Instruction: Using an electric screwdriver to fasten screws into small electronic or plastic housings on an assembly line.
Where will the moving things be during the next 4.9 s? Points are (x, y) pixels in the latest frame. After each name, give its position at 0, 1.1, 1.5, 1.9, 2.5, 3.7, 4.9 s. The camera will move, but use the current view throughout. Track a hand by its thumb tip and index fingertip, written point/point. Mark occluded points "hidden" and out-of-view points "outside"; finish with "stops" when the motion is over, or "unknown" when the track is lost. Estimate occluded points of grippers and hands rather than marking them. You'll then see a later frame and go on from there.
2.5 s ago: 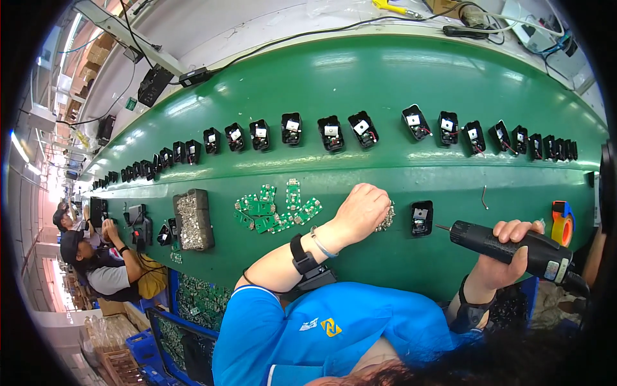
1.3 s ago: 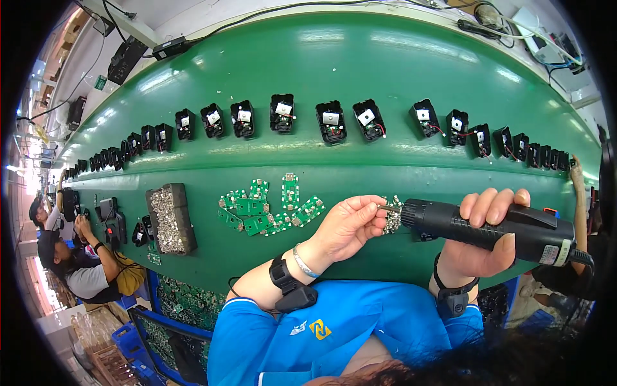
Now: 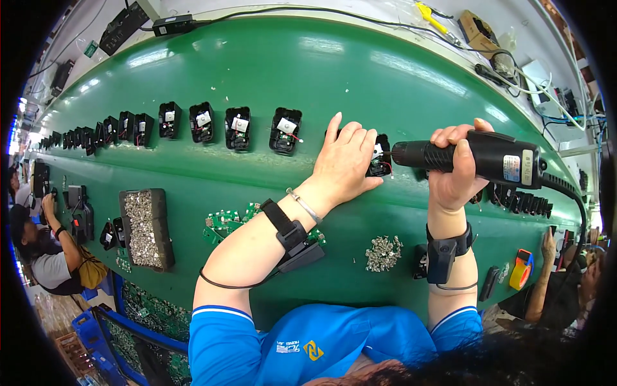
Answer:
black electric screwdriver: (468, 157) (458, 153) (449, 152) (450, 150) (499, 279) (516, 273) (486, 164)
right hand: (462, 145)/(478, 117) (446, 141)/(464, 112) (428, 140)/(447, 120) (419, 137)/(440, 111) (508, 289)/(519, 256) (532, 293)/(540, 253) (482, 153)/(494, 135)

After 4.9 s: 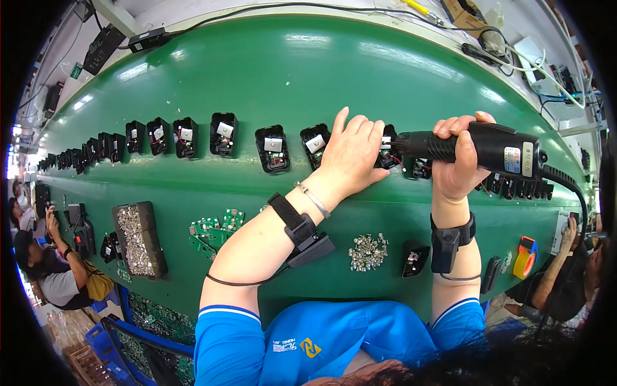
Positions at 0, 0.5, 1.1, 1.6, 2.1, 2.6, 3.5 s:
black electric screwdriver: (469, 150) (455, 148) (453, 143) (481, 160) (510, 216) (494, 249) (490, 250)
left hand: (383, 170)/(381, 124) (379, 168)/(375, 128) (375, 166)/(370, 128) (377, 174)/(374, 128) (391, 194)/(392, 188) (333, 151)/(333, 146) (382, 232)/(381, 226)
right hand: (463, 135)/(479, 110) (442, 132)/(460, 116) (428, 128)/(448, 109) (490, 148)/(497, 126) (538, 211)/(535, 188) (516, 247)/(517, 222) (513, 253)/(514, 224)

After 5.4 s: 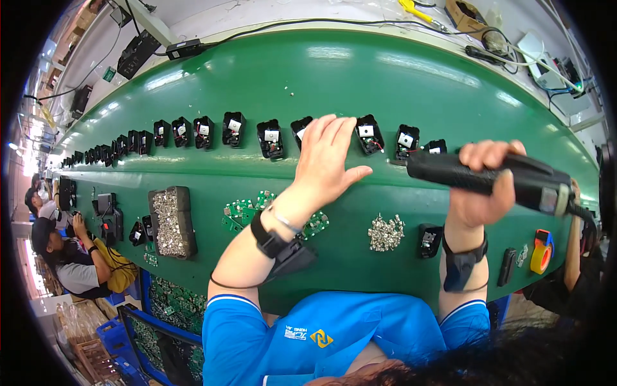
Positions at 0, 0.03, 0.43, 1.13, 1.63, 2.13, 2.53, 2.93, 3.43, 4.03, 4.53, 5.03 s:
black electric screwdriver: (489, 178) (481, 167) (423, 115) (402, 113) (388, 114) (409, 122) (477, 228) (489, 234) (491, 233) (494, 232) (495, 213) (496, 193)
small silver screw: hidden hidden hidden hidden hidden hidden hidden hidden hidden (397, 212) (402, 210) (413, 170)
left hand: (370, 171)/(357, 128) (365, 165)/(354, 120) (365, 157)/(356, 115) (360, 155)/(352, 117) (356, 156)/(351, 120) (353, 151)/(342, 118) (366, 212)/(377, 208) (373, 214)/(376, 212) (378, 217)/(385, 214) (389, 212)/(396, 211) (396, 205)/(403, 209) (388, 174)/(390, 150)
right hand: (511, 191)/(515, 151) (499, 170)/(504, 133) (419, 102)/(427, 81) (397, 104)/(404, 79) (375, 108)/(385, 88) (405, 115)/(418, 81) (492, 236)/(500, 201) (498, 244)/(509, 209) (500, 242)/(511, 206) (516, 246)/(522, 208) unknown

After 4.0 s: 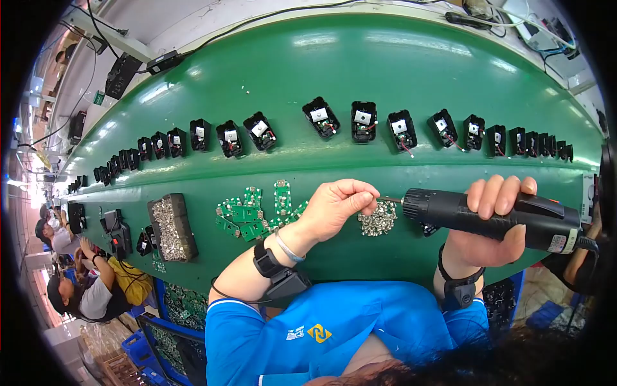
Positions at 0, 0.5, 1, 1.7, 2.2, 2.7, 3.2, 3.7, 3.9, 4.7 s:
black electric screwdriver: (490, 216) (489, 191) (486, 164) (408, 98) (402, 100) (397, 101) (390, 102) (385, 104) (390, 99) (491, 209)
small silver screw: (379, 197) (382, 194) (374, 147) hidden hidden hidden hidden hidden hidden hidden
left hand: (369, 198)/(377, 195) (374, 189)/(384, 193) (362, 155)/(360, 128) (362, 142)/(358, 104) (362, 142)/(357, 105) unknown

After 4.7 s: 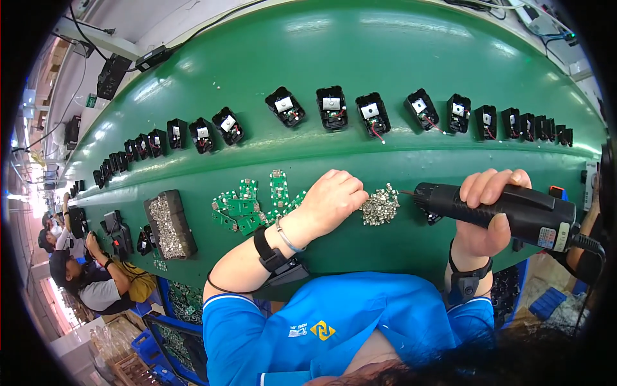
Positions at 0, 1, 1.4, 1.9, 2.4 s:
black electric screwdriver: (496, 209) (508, 213) (504, 183) (451, 110) (430, 102)
small silver screw: hidden (389, 185) (390, 166) (358, 112) hidden
left hand: (353, 202)/(361, 197) (378, 182)/(388, 182) (382, 161)/(392, 167) (368, 145)/(366, 96) (371, 137)/(364, 98)
right hand: (501, 224)/(513, 171) (537, 254)/(549, 178) (534, 213)/(541, 142) (458, 109)/(465, 67) (424, 96)/(434, 62)

